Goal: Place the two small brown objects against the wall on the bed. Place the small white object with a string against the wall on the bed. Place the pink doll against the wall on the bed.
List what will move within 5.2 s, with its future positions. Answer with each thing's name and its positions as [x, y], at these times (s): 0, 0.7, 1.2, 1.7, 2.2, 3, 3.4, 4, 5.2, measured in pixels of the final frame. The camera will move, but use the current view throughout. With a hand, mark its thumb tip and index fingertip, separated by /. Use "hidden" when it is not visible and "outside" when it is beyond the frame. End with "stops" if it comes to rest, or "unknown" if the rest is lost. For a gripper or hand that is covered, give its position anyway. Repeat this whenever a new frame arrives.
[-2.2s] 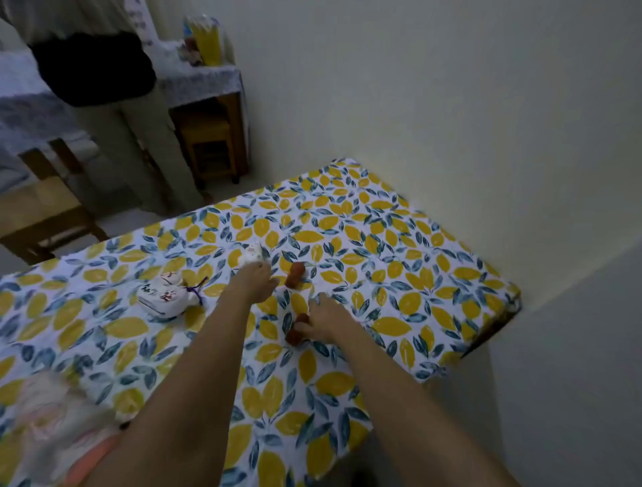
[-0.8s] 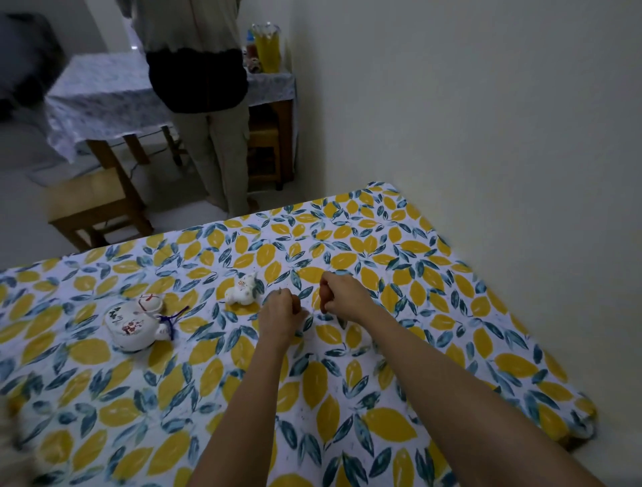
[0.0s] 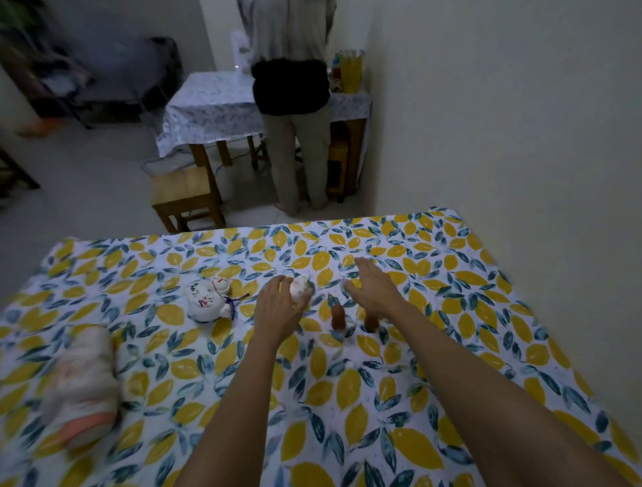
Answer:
tiny white figurine: [300, 288] [297, 295] [295, 304] [294, 322] stops
white cat figurine with purple string: [209, 299] [222, 303] [233, 301] [239, 320] stops
tall pink and white cat doll: [85, 387] [85, 387] [85, 387] [85, 387] [85, 387] [85, 387] [95, 381] [128, 309] [132, 318]
left hand: [313, 289]/[292, 282] [219, 285]/[203, 279] [227, 299]/[225, 292] [232, 330]/[222, 315] [211, 325]/[192, 294] [26, 409]/outside [72, 393]/[83, 382] [135, 344]/[113, 305] [277, 309]/[259, 249]
right hand: [344, 280]/[357, 255] [295, 294]/[293, 281] [288, 310]/[296, 292] [300, 316]/[289, 302] [267, 312]/[280, 277] [85, 365]/[113, 328] [67, 360]/[103, 365] [119, 335]/[144, 302] [355, 306]/[382, 259]

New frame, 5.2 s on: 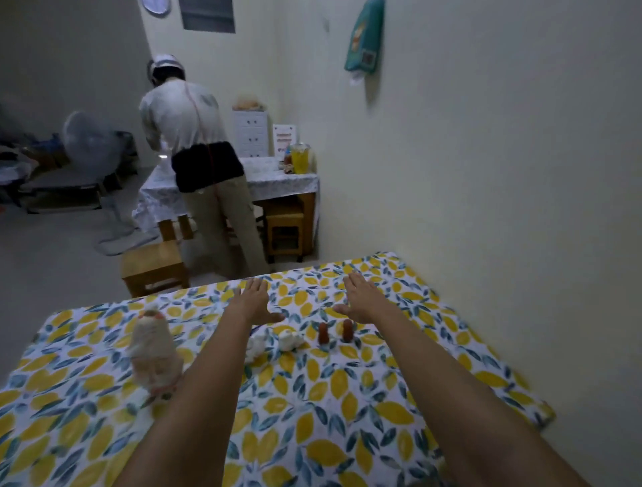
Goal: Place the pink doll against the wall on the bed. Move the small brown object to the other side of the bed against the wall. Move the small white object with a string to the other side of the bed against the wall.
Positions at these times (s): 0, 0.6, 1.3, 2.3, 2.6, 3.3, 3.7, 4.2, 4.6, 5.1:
small brown figurine: [323, 332] [323, 333] [426, 305] [462, 328] stops
small brown figurine: [347, 330] [344, 333] [462, 324] [478, 344] [459, 320] [480, 341] stops
tiny white figurine: [290, 341] [290, 341] [290, 341] [290, 341] [290, 341] [290, 341] [282, 344] [325, 318] [430, 296] [442, 303]
white cat figurine with purple string: [256, 347] [256, 347] [256, 347] [256, 347] [256, 347] [256, 347] [241, 349] [285, 316] [392, 285] [431, 292]
left hand: [284, 313]/[263, 278] [323, 339]/[326, 320] [427, 306]/[434, 300] [455, 326]/[470, 319] [433, 313]/[433, 288] [260, 318]/[235, 290] [238, 358]/[225, 329] [275, 316]/[278, 305] [385, 277]/[389, 273] [421, 279]/[428, 279]
right hand: [335, 303]/[347, 273] [344, 335]/[344, 315] [462, 323]/[466, 321] [476, 337]/[483, 336] [454, 307]/[468, 306] [299, 308]/[308, 280] [279, 346]/[279, 321] [328, 318]/[331, 315] [427, 300]/[435, 296] [440, 306]/[447, 304]

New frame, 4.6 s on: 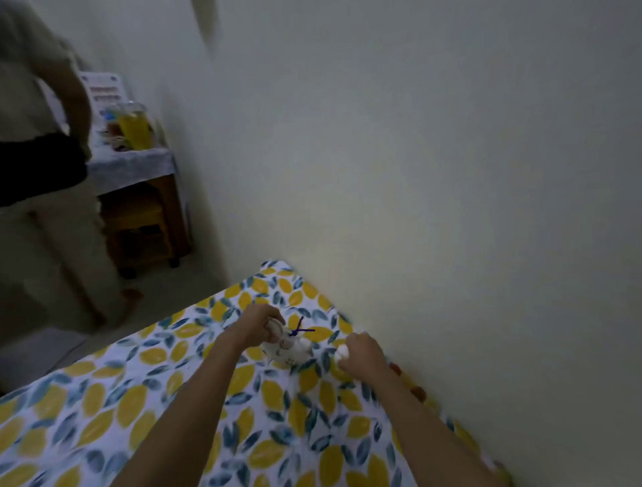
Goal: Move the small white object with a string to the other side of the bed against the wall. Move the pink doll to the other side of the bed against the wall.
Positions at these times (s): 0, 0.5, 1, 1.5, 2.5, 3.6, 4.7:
tiny white figurine: [342, 354] [358, 352] [355, 349] [353, 349] [358, 360] stops
white cat figurine with purple string: [286, 344] [342, 332] [341, 331] [340, 328] stops
tall pink and white cat doll: outside outside outside outside outside outside [300, 276]
left hand: [272, 337]/[279, 324] [326, 316]/[335, 312] [324, 311]/[334, 310] [321, 318]/[327, 296] outside outside [284, 295]/[287, 271]
right hand: [340, 359]/[349, 353] [357, 356]/[365, 346] [354, 354]/[360, 351] [345, 350]/[358, 335] outside outside [294, 263]/[313, 260]

